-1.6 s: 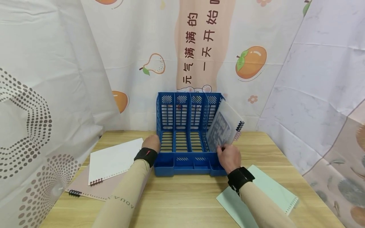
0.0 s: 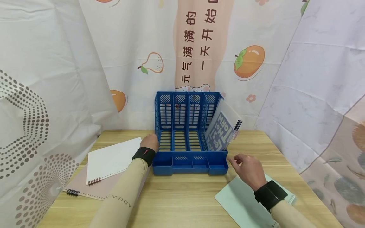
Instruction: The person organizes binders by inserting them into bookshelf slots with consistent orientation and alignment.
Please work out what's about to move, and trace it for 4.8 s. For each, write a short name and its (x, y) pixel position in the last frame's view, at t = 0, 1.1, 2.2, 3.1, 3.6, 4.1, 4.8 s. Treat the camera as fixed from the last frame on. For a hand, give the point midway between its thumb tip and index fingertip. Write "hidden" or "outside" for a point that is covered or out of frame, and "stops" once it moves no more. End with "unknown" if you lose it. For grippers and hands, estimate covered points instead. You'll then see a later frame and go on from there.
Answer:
mint green notebook: (251, 198) (253, 196) (249, 188) (246, 187) (247, 185) (246, 184) (261, 184)
left hand: (158, 143) (188, 144) (268, 218) (257, 216) (256, 217) (259, 210) (255, 196)
right hand: (236, 161) (265, 194) (262, 197) (267, 209) (279, 210) (278, 207) (294, 198)

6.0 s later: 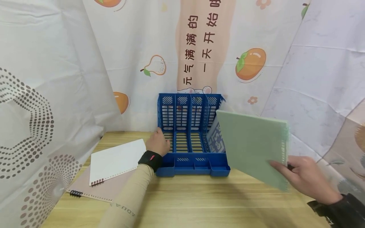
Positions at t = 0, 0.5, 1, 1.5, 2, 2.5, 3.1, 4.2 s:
mint green notebook: (254, 148) (248, 129) (233, 117) (220, 115) (212, 116) (207, 122) (208, 125) (209, 126)
left hand: (167, 136) (164, 148) stops
right hand: (275, 166) (257, 151) (233, 143) (220, 136) (212, 139) (210, 145) (211, 149) (212, 148)

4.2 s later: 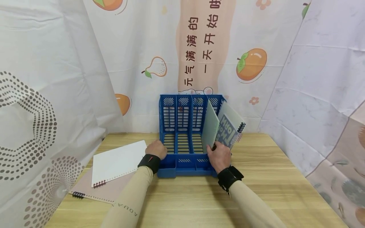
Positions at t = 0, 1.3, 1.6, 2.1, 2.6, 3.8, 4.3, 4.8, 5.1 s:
white spiral notebook: (119, 163) (119, 163) (119, 163) (119, 163) (119, 163) (125, 161) (127, 161) (127, 159) (124, 156)
left hand: (165, 149) (165, 144) (163, 142) (152, 151) (125, 165) (124, 177) (119, 179) (118, 173) (118, 165)
right hand: (213, 148) (202, 159) (191, 163) (172, 167) (147, 171) (140, 173) (138, 177) (137, 176) (139, 168)

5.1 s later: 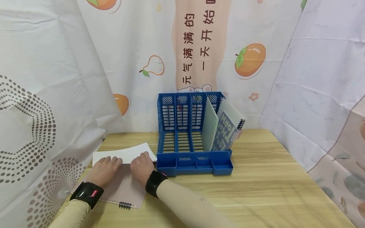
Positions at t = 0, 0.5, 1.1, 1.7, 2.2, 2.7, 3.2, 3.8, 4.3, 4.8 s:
white spiral notebook: (124, 156) (115, 142) (135, 117) (165, 98) (191, 87) (209, 88) (206, 102) (203, 117) (202, 121) (202, 124)
left hand: (118, 165) (116, 149) (116, 128) (149, 140) (162, 147) stops
right hand: (139, 167) (139, 154) (152, 137) (177, 127) (198, 124) (212, 124) (212, 131) (209, 140) (209, 141) (208, 146)

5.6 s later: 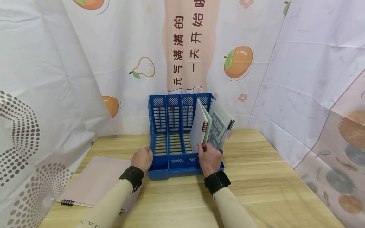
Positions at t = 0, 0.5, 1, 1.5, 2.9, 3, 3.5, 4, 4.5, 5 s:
pink spiral notebook: (103, 182) (103, 182) (103, 182) (103, 182) (112, 183) (112, 182) (114, 181) (114, 180) (113, 176) (113, 167)
left hand: (153, 149) (153, 150) (151, 148) (138, 159) (107, 201) (110, 201) (115, 202) (105, 204) (105, 192) (106, 175)
right hand: (204, 147) (203, 149) (192, 151) (170, 161) (120, 206) (121, 207) (128, 207) (128, 205) (129, 196) (133, 186)

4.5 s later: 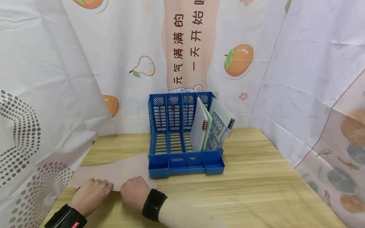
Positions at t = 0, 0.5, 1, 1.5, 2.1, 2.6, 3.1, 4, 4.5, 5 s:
pink spiral notebook: (113, 175) (113, 166) (116, 145) (139, 121) (170, 99) (190, 95) (185, 105) (181, 116) (182, 119) hidden
left hand: (105, 191) (106, 174) (101, 142) (116, 140) (142, 140) (153, 144) (153, 149) (153, 153) (153, 153) unknown
right hand: (130, 194) (133, 185) (138, 169) (155, 151) (178, 137) (192, 133) (188, 134) (186, 139) (186, 142) unknown

